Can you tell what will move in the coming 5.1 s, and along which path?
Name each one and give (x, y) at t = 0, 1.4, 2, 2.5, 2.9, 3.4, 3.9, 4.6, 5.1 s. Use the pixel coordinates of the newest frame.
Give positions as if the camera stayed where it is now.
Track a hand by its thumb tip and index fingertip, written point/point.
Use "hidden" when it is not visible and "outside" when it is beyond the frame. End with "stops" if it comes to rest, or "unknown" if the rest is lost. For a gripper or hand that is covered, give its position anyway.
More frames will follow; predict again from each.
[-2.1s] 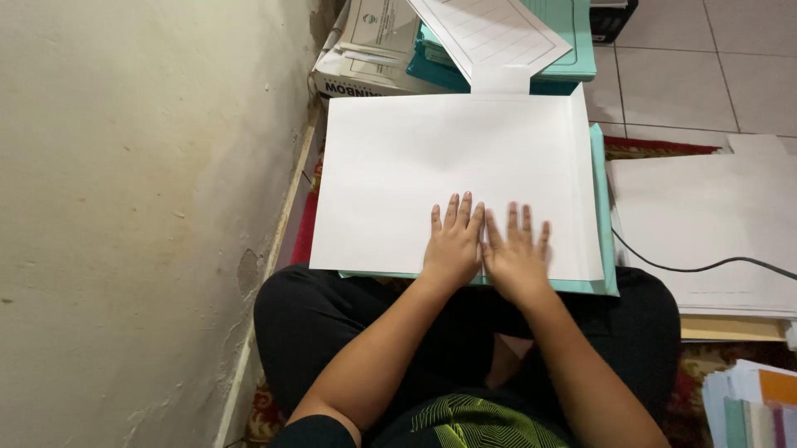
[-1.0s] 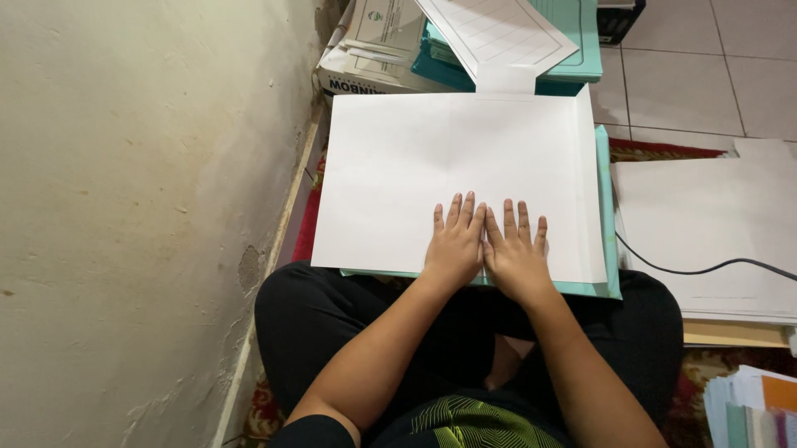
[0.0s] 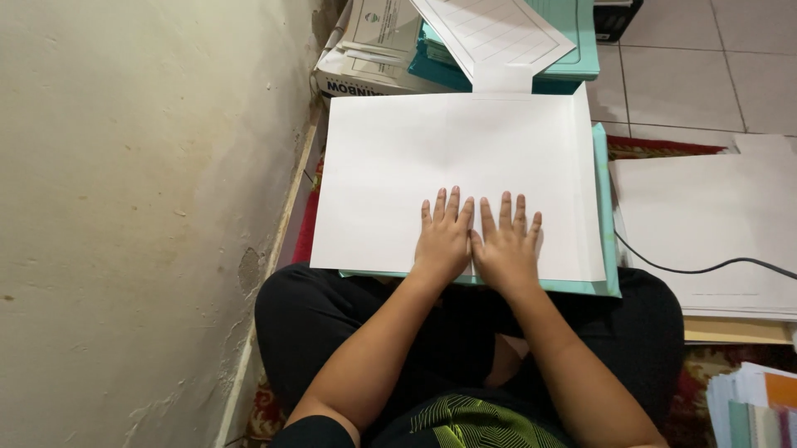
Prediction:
white paper folder with flaps: (453, 183) (453, 182) (453, 182) (452, 181) (453, 181) (453, 180) (455, 181) (458, 182) (432, 185)
left hand: (467, 233)/(472, 201) (472, 225)/(470, 200) (483, 229)/(478, 200) (479, 228)/(477, 201) (476, 228)/(476, 201) (480, 229)/(478, 202) (497, 239)/(495, 209) (500, 253)/(499, 216) (524, 301)/(523, 239)
right hand: (470, 232)/(483, 200) (509, 226)/(524, 200) (483, 236)/(494, 206) (508, 224)/(531, 195) (504, 226)/(521, 198) (497, 226)/(517, 199) (502, 227)/(517, 200) (596, 230)/(605, 214) (550, 246)/(556, 230)

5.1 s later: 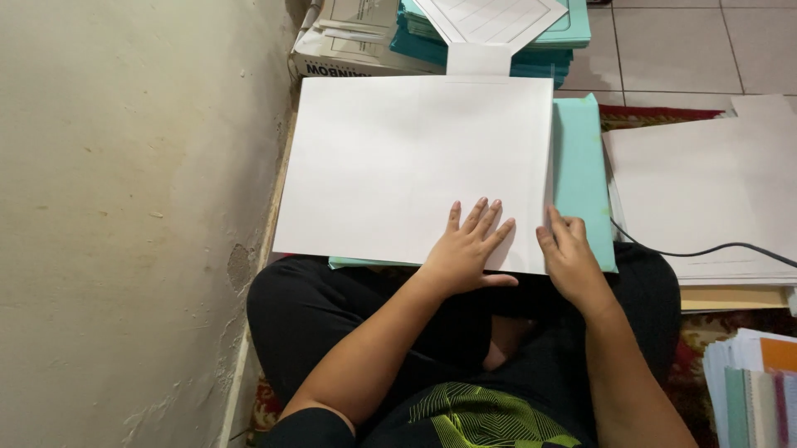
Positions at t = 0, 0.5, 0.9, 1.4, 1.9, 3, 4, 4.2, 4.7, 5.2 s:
left hand: (517, 284)/(514, 221) (516, 275)/(526, 237) (494, 269)/(521, 257) (500, 273)/(522, 260) (493, 287)/(513, 276) (499, 283)/(513, 261) (492, 294)/(510, 275) (495, 296)/(511, 276) (478, 288)/(511, 265) (478, 289)/(511, 265)
right hand: (541, 227)/(548, 209) (540, 235)/(540, 206) (527, 239)/(539, 205) (525, 228)/(537, 194) (519, 202)/(533, 174) (517, 201)/(530, 172) (515, 217)/(533, 191) (519, 197)/(539, 171) (521, 189)/(539, 164) (524, 166)/(544, 142)

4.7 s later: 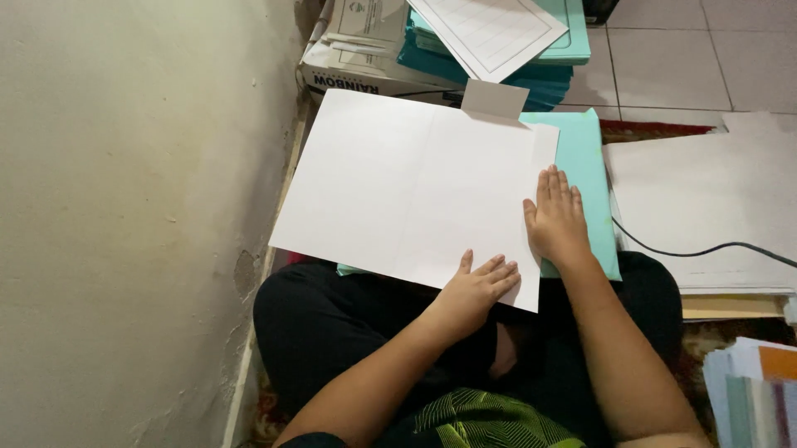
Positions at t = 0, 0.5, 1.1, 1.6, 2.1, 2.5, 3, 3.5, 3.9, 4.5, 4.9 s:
white paper folder with flaps: (421, 192) (421, 191) (422, 192) (421, 188) (420, 191) (420, 191) (423, 191) (440, 198) (485, 201) (486, 191) (482, 195)
left hand: (486, 297)/(519, 275) (486, 298)/(519, 275) (488, 296)/(518, 273) (493, 293)/(520, 266) (493, 293)/(520, 268) (491, 294)/(520, 267) (497, 294)/(521, 270) (462, 301)/(509, 291) (418, 253)/(426, 238) (386, 168)/(381, 153) (437, 205)/(412, 176)
right hand: (527, 200)/(544, 176) (529, 178)/(548, 155) (530, 161)/(549, 140) (525, 189)/(543, 165) (528, 161)/(548, 140) (529, 161)/(547, 140) (527, 166)/(546, 145) (576, 176)/(569, 163) (632, 172)/(617, 179) (567, 177)/(584, 159) (552, 185)/(565, 182)

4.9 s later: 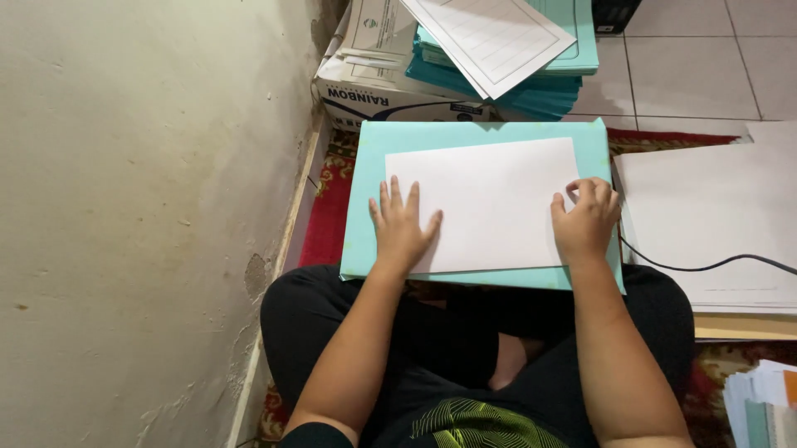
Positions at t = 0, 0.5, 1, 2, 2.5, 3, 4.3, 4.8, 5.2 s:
left hand: (440, 216)/(416, 187) (469, 208)/(444, 182) (465, 197)/(453, 170) (457, 187)/(446, 161) (415, 179)/(388, 162) (420, 178)/(393, 159) (427, 177)/(397, 157) (425, 177)/(403, 156) (411, 181)/(385, 165)
right hand: (558, 197)/(572, 194) (522, 203)/(536, 191) (499, 176)/(504, 154) (462, 186)/(475, 157) (519, 160)/(539, 138) (494, 211)/(508, 179) (507, 188)/(542, 164) (450, 174)/(466, 148) (529, 174)/(558, 153)

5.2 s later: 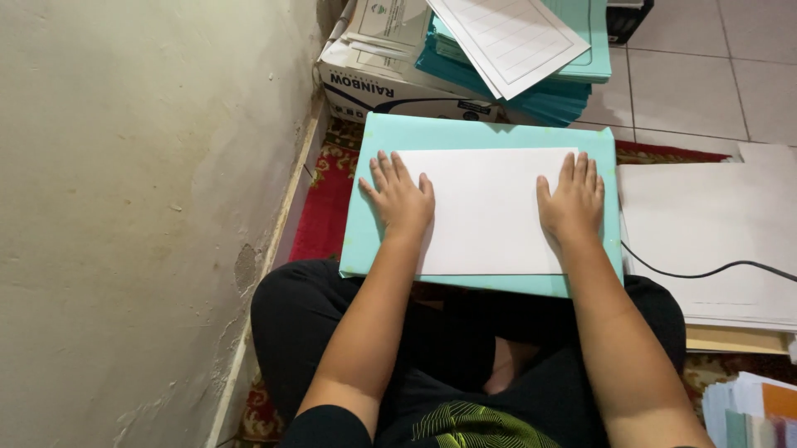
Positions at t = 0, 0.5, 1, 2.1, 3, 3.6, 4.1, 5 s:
left hand: (422, 177)/(394, 157) (498, 237)/(475, 202) (490, 192)/(473, 162) (446, 228)/(415, 200) (454, 163)/(433, 141) (440, 197)/(423, 169) (432, 189)/(423, 163) (438, 185)/(414, 159)
right hand: (541, 177)/(570, 158) (530, 229)/(575, 209) (490, 186)/(513, 162) (548, 247)/(570, 220) (522, 237)/(552, 217) (509, 240)/(541, 213) (446, 181)/(456, 150) (518, 198)/(557, 173)

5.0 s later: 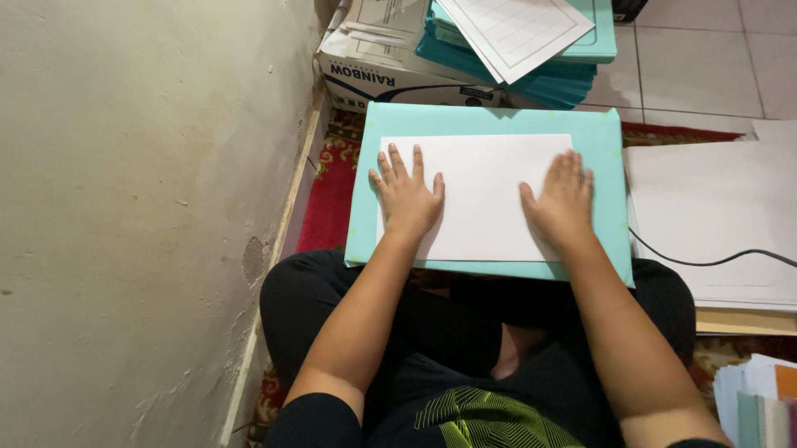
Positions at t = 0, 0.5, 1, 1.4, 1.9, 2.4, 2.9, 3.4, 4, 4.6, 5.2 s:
left hand: (439, 176)/(415, 150) (413, 148)/(397, 126) (455, 232)/(435, 196) (446, 222)/(435, 193) (434, 173)/(400, 150) (444, 162)/(428, 138) (442, 241)/(427, 207) (480, 234)/(482, 202) (483, 172)/(473, 145) (417, 179)/(400, 153) (437, 217)/(420, 187)
right hand: (520, 187)/(559, 160) (495, 157)/(517, 130) (517, 226)/(552, 197) (517, 227)/(542, 214) (517, 184)/(552, 165) (481, 161)/(494, 136) (535, 213)/(572, 188) (483, 227)/(508, 196) (484, 168)/(509, 141) (532, 176)/(556, 151) (528, 235)/(560, 205)

